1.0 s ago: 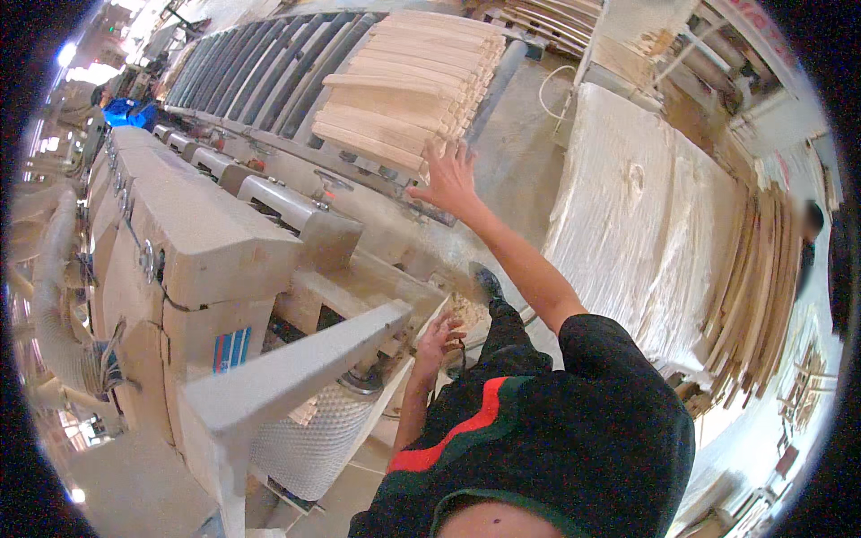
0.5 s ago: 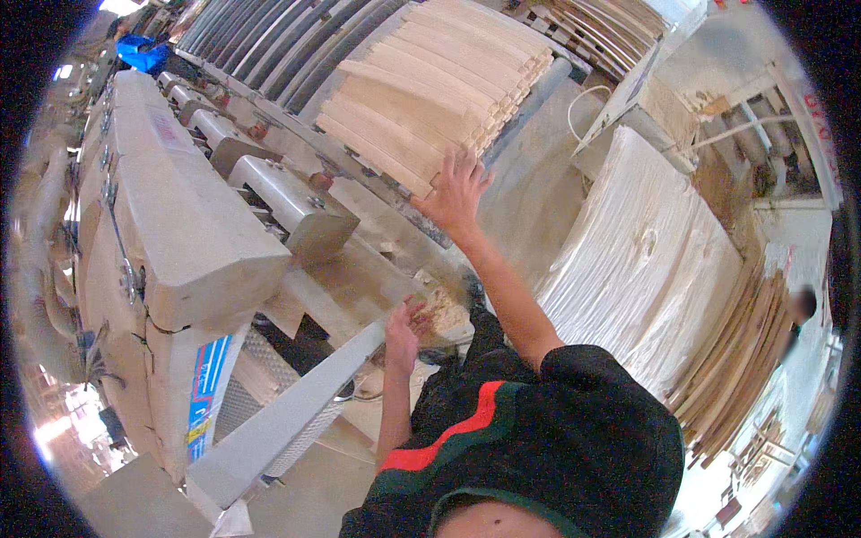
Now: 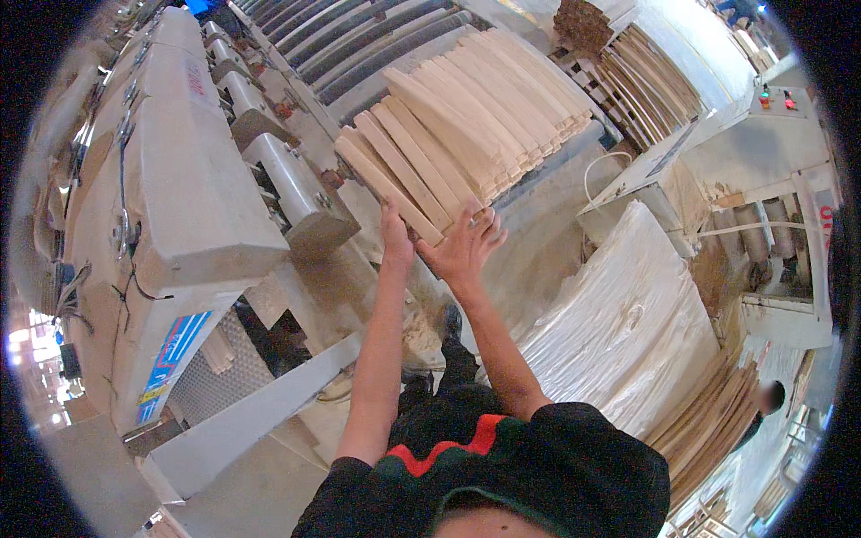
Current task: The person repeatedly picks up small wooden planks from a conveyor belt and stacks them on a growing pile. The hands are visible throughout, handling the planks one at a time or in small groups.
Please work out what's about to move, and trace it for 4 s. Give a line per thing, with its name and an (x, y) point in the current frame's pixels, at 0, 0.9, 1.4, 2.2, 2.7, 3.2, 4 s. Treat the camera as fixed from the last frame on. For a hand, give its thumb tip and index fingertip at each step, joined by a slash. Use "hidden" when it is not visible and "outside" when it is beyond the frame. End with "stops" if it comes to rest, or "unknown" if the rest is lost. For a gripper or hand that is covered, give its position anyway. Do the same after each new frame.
bundle of light wooden planks: (400, 172) (442, 193) (443, 200) (277, 451) (237, 398) (230, 389) (239, 396)
left hand: (388, 197)/(397, 187) (381, 192)/(401, 181) (378, 181)/(413, 168) (266, 445)/(288, 408) (264, 421)/(270, 399) (265, 417)/(276, 394) (373, 375)/(385, 372)
right hand: (424, 239)/(476, 200) (459, 261)/(494, 213) (448, 254)/(478, 203) (316, 475)/(306, 432) (245, 411)/(250, 384) (240, 395)/(244, 370) (433, 268)/(475, 229)

